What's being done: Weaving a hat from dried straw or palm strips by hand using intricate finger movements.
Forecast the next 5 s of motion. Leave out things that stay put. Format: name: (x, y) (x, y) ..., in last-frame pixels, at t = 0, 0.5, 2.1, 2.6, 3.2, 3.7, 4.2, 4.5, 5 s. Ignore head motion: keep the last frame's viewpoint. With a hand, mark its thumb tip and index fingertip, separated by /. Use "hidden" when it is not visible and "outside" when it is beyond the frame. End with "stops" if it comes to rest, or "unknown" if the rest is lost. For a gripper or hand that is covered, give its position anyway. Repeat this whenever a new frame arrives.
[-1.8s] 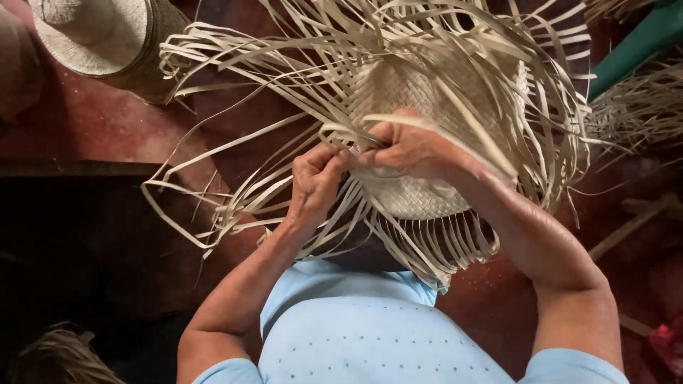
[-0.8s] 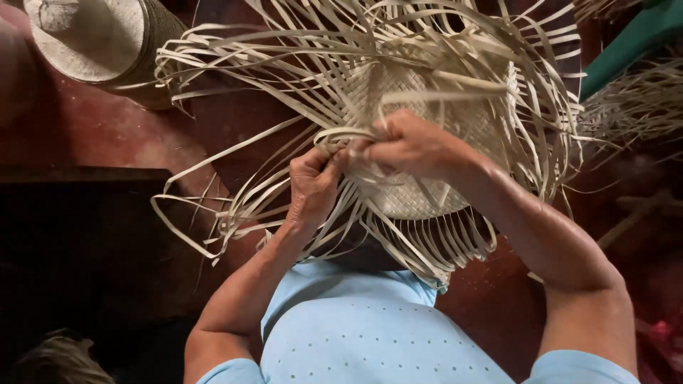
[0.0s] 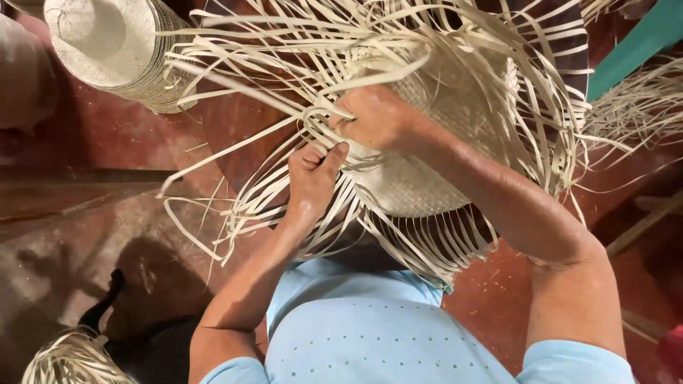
left hand: (342, 149)/(332, 169) (342, 149)/(340, 165) (351, 144)/(354, 151) (340, 141)/(342, 151) (280, 154)/(272, 166) (339, 168)/(334, 166) (335, 162)/(331, 157) (335, 167)/(330, 157) (336, 165)/(327, 162)
right hand: (342, 135)/(340, 139) (332, 131)/(334, 130) (401, 259)/(395, 190) (402, 202)/(411, 203) (403, 196)/(418, 208) (389, 186)/(392, 179) (369, 175)/(360, 137) (387, 165)/(383, 156) (374, 176)/(367, 197)

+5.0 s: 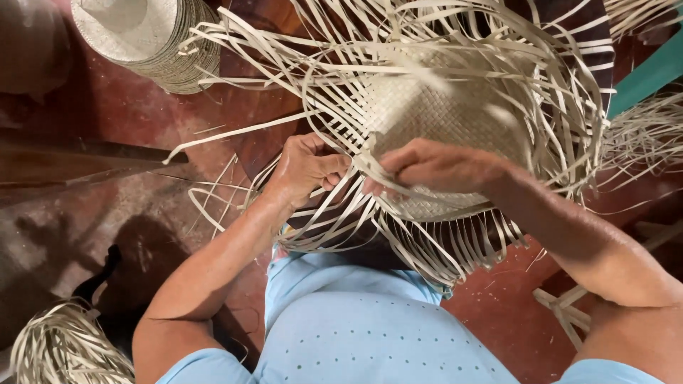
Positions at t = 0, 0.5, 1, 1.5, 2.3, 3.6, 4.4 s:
left hand: (352, 162)/(343, 158) (346, 164)/(344, 159) (359, 171)/(352, 163) (368, 165)/(367, 163) (362, 164)/(356, 174) (366, 164)/(360, 158) (191, 19)/outside
right hand: (391, 176)/(382, 197) (369, 185)/(360, 194) (372, 172)/(367, 166) (386, 186)/(381, 177) (407, 145)/(388, 142) (384, 179)/(404, 191) (388, 187)/(405, 196)

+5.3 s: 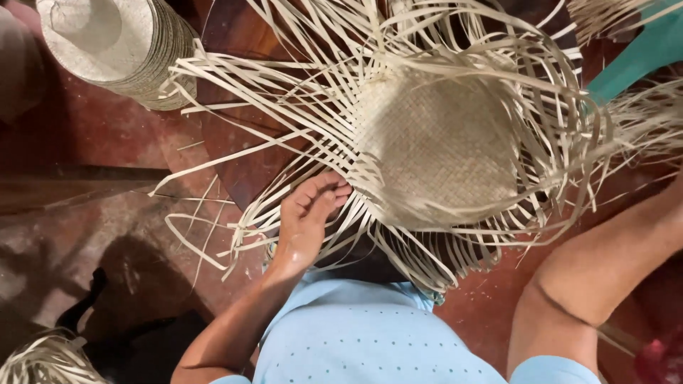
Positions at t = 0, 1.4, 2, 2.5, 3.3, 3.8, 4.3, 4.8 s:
left hand: (334, 194)/(341, 177) (353, 168)/(349, 168) (342, 130)/(345, 160) (360, 172)/(347, 150) (290, 211)/(279, 202) (348, 167)/(333, 173) (348, 184)/(341, 187) (343, 185)/(344, 188)

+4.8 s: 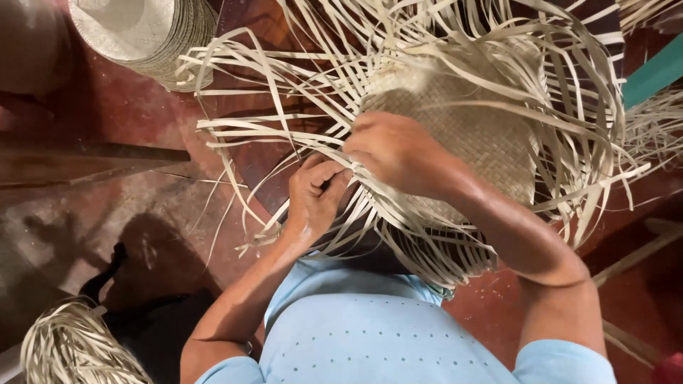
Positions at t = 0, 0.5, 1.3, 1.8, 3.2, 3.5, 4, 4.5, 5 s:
left hand: (350, 171)/(351, 175) (349, 169)/(351, 166) (359, 164)/(359, 171) (362, 161)/(361, 161) (356, 161)/(352, 166) (350, 161)/(348, 172) (357, 155)/(353, 175) (361, 157)/(362, 164) (354, 160)/(355, 162)
right hand: (352, 155)/(349, 159) (347, 154)/(348, 159) (346, 150)/(347, 166) (356, 184)/(351, 179) (355, 147)/(367, 153) (346, 143)/(352, 151) (367, 195)/(376, 194) (373, 182)/(388, 180) (374, 167)/(374, 170)

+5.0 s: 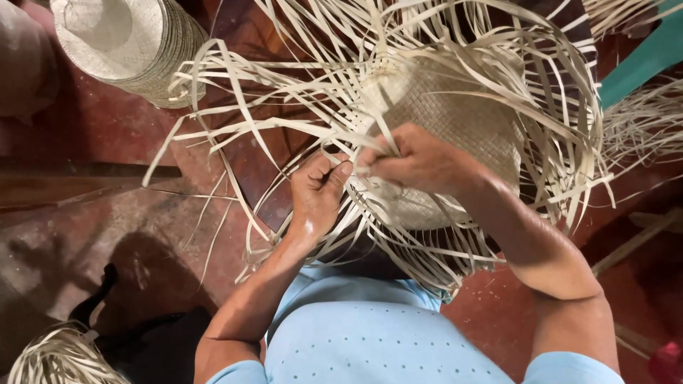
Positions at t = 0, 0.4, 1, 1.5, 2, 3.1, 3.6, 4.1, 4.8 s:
left hand: (349, 167)/(350, 168) (362, 163)/(358, 165) (341, 158)/(342, 180) (351, 160)/(353, 164) (351, 160)/(353, 164) (347, 154)/(348, 169) (353, 145)/(354, 168) (376, 144)/(369, 157) (367, 145)/(367, 154)
right hand: (369, 171)/(370, 175) (350, 156)/(340, 159) (364, 181)/(376, 185) (381, 164)/(389, 175) (376, 173)/(385, 181) (351, 141)/(359, 145) (379, 179)/(391, 182) (399, 192)/(397, 205) (349, 189)/(367, 150)

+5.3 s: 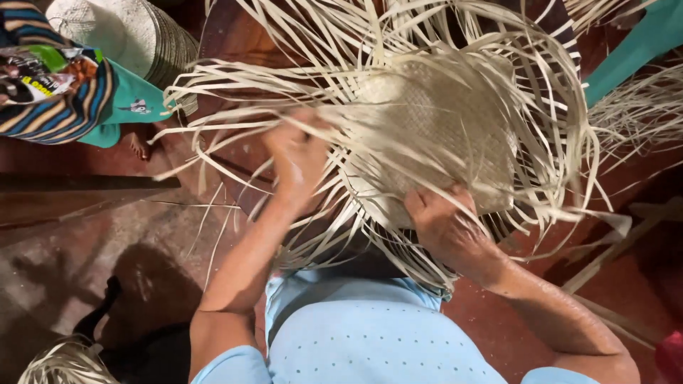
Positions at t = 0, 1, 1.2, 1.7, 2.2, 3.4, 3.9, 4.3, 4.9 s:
left hand: (333, 122)/(333, 119) (355, 161)/(355, 180) (357, 144)/(348, 154) (360, 156)/(352, 163) (337, 131)/(341, 145) unknown
right hand: (410, 209)/(415, 213) (413, 205)/(424, 209) (408, 213)/(421, 219) (362, 148)/(340, 140) (357, 149)/(356, 150) (354, 147)/(347, 152) (361, 189)/(376, 182) (362, 186)/(366, 180) (352, 184)/(360, 188)

